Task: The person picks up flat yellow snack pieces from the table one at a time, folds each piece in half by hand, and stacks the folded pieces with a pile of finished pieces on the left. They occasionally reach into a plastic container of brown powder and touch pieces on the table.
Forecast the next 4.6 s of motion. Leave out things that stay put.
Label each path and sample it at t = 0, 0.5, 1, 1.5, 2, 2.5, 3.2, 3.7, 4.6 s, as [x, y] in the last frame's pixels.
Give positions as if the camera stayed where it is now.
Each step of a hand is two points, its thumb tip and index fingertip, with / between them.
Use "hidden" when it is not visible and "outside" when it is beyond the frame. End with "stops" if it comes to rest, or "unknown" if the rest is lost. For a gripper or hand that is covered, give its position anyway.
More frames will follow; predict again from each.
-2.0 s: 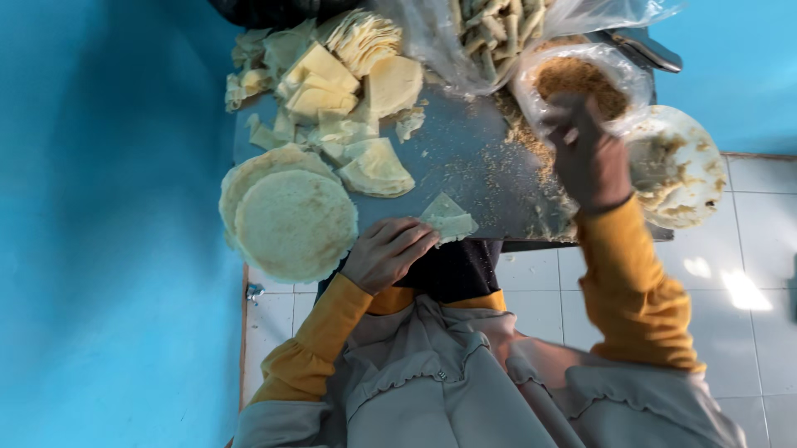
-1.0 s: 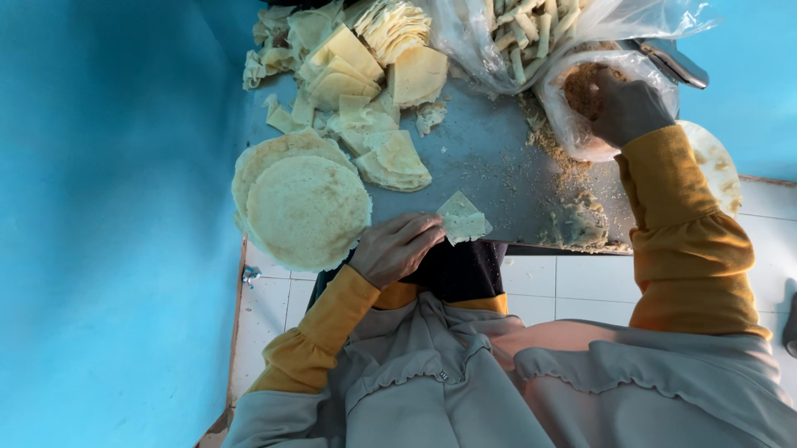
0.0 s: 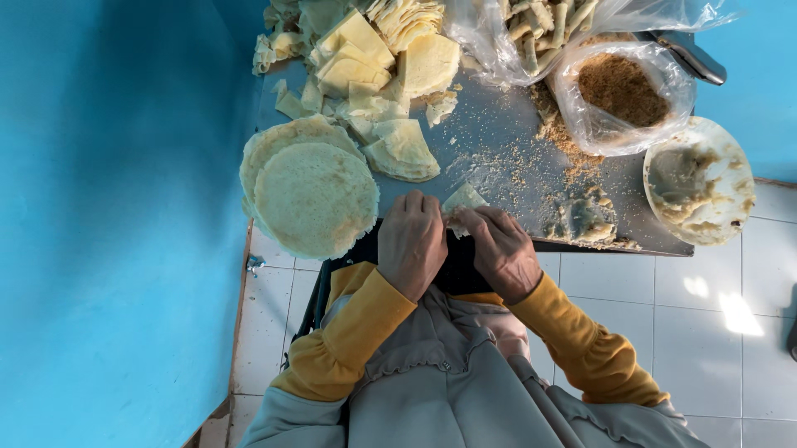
pale yellow triangular wrapper: [463, 207] [470, 208] [468, 209] [464, 206] [467, 190] [467, 193] [464, 196] [466, 187] [465, 187]
left hand: [439, 217]/[431, 214] [453, 216]/[444, 210] [455, 237]/[458, 213] [450, 234]/[460, 214] [453, 217]/[459, 205] [451, 209]/[455, 201] [452, 204]/[452, 198] [449, 213]/[454, 200] [447, 228]/[447, 204]
right hand: [479, 228]/[462, 209] [498, 212]/[502, 188] [504, 214]/[502, 175] [486, 221]/[476, 196] [468, 210]/[473, 159] [472, 199]/[476, 163] [473, 203]/[478, 154] [478, 205]/[478, 169] [476, 214]/[483, 179]

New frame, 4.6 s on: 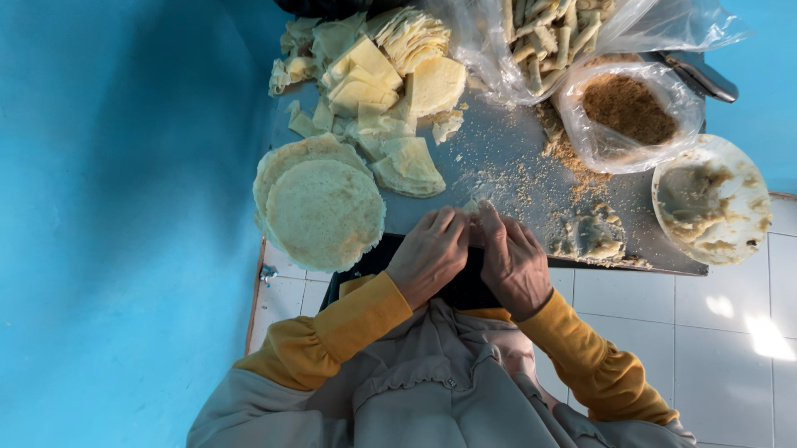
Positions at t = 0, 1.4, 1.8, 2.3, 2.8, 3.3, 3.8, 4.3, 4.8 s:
pale yellow triangular wrapper: [408, 167] [419, 165] [432, 178] [480, 223] stops
left hand: [455, 247]/[456, 224] [398, 181]/[398, 135] [420, 181]/[421, 149] [460, 255]/[465, 239] [457, 252]/[467, 232] [461, 255]/[469, 233] [463, 253]/[469, 233] [460, 252]/[465, 235] [456, 253]/[463, 237]
right hand: [484, 234]/[490, 201] [500, 99]/[501, 39] [456, 174]/[460, 120] [620, 248]/[595, 217] [596, 278]/[586, 237] [490, 240]/[482, 206] [489, 224]/[476, 197] [516, 225]/[474, 199] [514, 236]/[492, 211]

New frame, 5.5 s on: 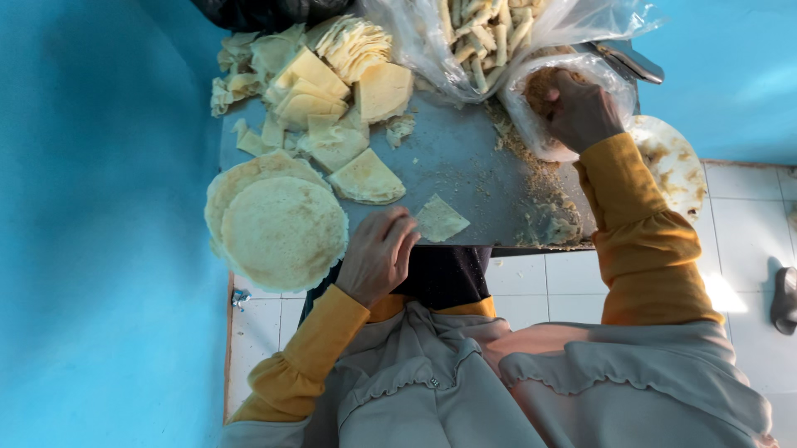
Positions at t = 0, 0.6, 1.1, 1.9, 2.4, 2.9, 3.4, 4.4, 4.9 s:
pale yellow triangular wrapper: [440, 219] [440, 219] [441, 218] [442, 217] [440, 206] [438, 205] [436, 207] [437, 205] [426, 193]
left hand: [416, 234]/[413, 223] [421, 234]/[409, 229] [425, 226]/[413, 226] [433, 242]/[433, 221] [425, 226]/[432, 211] [429, 233]/[431, 216] [426, 212]/[425, 208] [436, 230]/[424, 196] [369, 188]/[361, 147]
right hand: [549, 103]/[545, 82] [434, 221]/[437, 211] [474, 231]/[461, 213] [463, 224]/[464, 199] [449, 231]/[449, 186] [446, 227]/[446, 187] [451, 209]/[463, 177] [448, 225]/[445, 186] [432, 194]/[429, 150]

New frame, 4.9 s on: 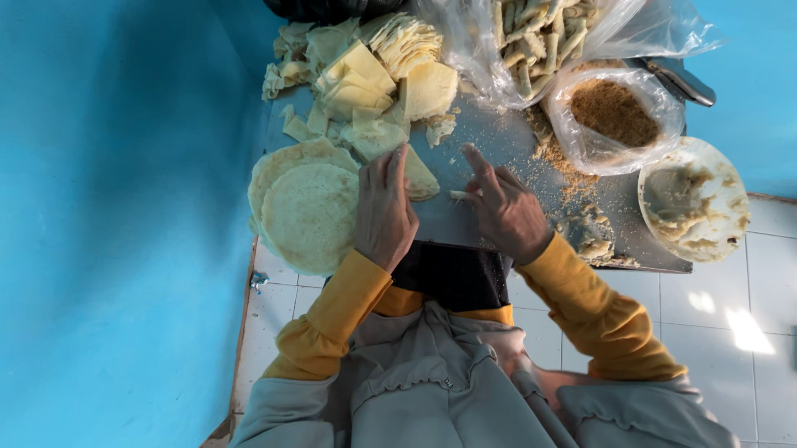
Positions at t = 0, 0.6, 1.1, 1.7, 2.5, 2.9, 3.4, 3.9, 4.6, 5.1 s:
pale yellow triangular wrapper: [417, 175] [403, 162] [482, 127] [475, 221] [466, 227] stops
left hand: [405, 185]/[402, 144] [386, 178]/[389, 149] [419, 187]/[420, 175] [459, 252]/[466, 242] [438, 251]/[449, 238] [440, 252]/[448, 239] [442, 248]/[450, 237] [442, 246]/[447, 237] stops
right hand: [465, 197]/[469, 153] [416, 167]/[414, 115] [494, 128]/[503, 93] [610, 258]/[584, 224] [539, 232]/[498, 218] [486, 227]/[473, 197] [478, 235]/[460, 205] [506, 243]/[488, 238] [586, 114]/[579, 87] [495, 194]/[501, 181]

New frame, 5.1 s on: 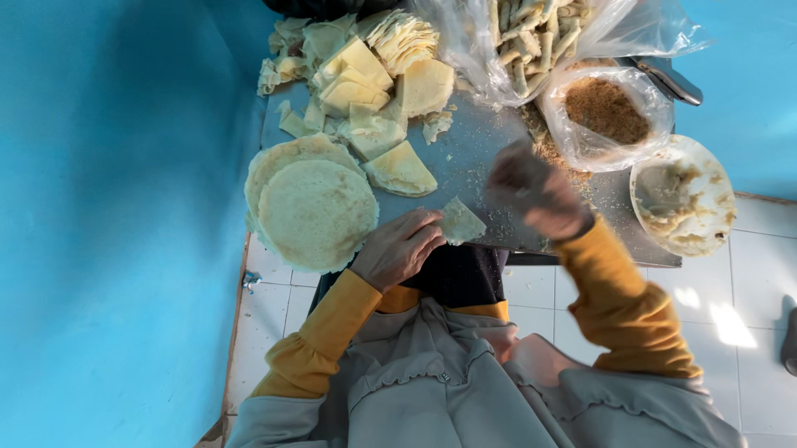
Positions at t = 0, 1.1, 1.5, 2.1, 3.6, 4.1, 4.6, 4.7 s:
pale yellow triangular wrapper: [461, 221] [457, 217] [454, 219] [455, 214] [449, 207] [454, 201] [455, 212] hidden
left hand: [441, 242]/[437, 232] [435, 242]/[442, 230] [445, 247]/[446, 227] [442, 246]/[450, 230] [437, 211]/[441, 206] [440, 222]/[441, 208] [453, 237]/[442, 206] [442, 222]/[441, 186]
right hand: [488, 191]/[494, 178] [475, 240]/[464, 227] [473, 236]/[486, 212] [462, 242]/[467, 215] [457, 219]/[464, 170] [462, 213]/[474, 177] [461, 242]/[464, 205] [467, 225]/[465, 186]

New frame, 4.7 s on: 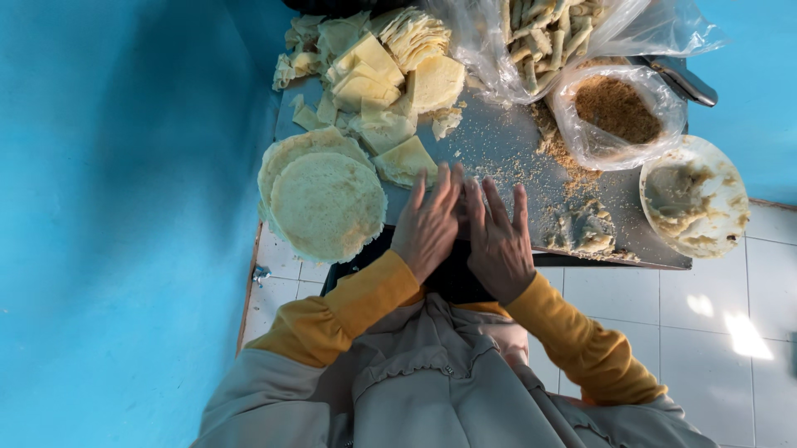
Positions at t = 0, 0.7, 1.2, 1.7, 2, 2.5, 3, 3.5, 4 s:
pale yellow triangular wrapper: [406, 162] [406, 162] [413, 154] [452, 209] [471, 212] stops
left hand: [452, 220]/[451, 185] [390, 177]/[393, 127] [408, 171]/[398, 122] [429, 199]/[437, 176] [447, 239]/[452, 224] [444, 239]/[451, 226] [447, 236]/[453, 221] stops
right hand: [477, 223]/[475, 183] [477, 121]/[472, 77] [419, 144]/[420, 104] [473, 206]/[470, 181] [563, 212]/[549, 186] [602, 247]/[581, 208] [597, 279]/[574, 246] [499, 221]/[465, 203] [496, 220]/[468, 189]

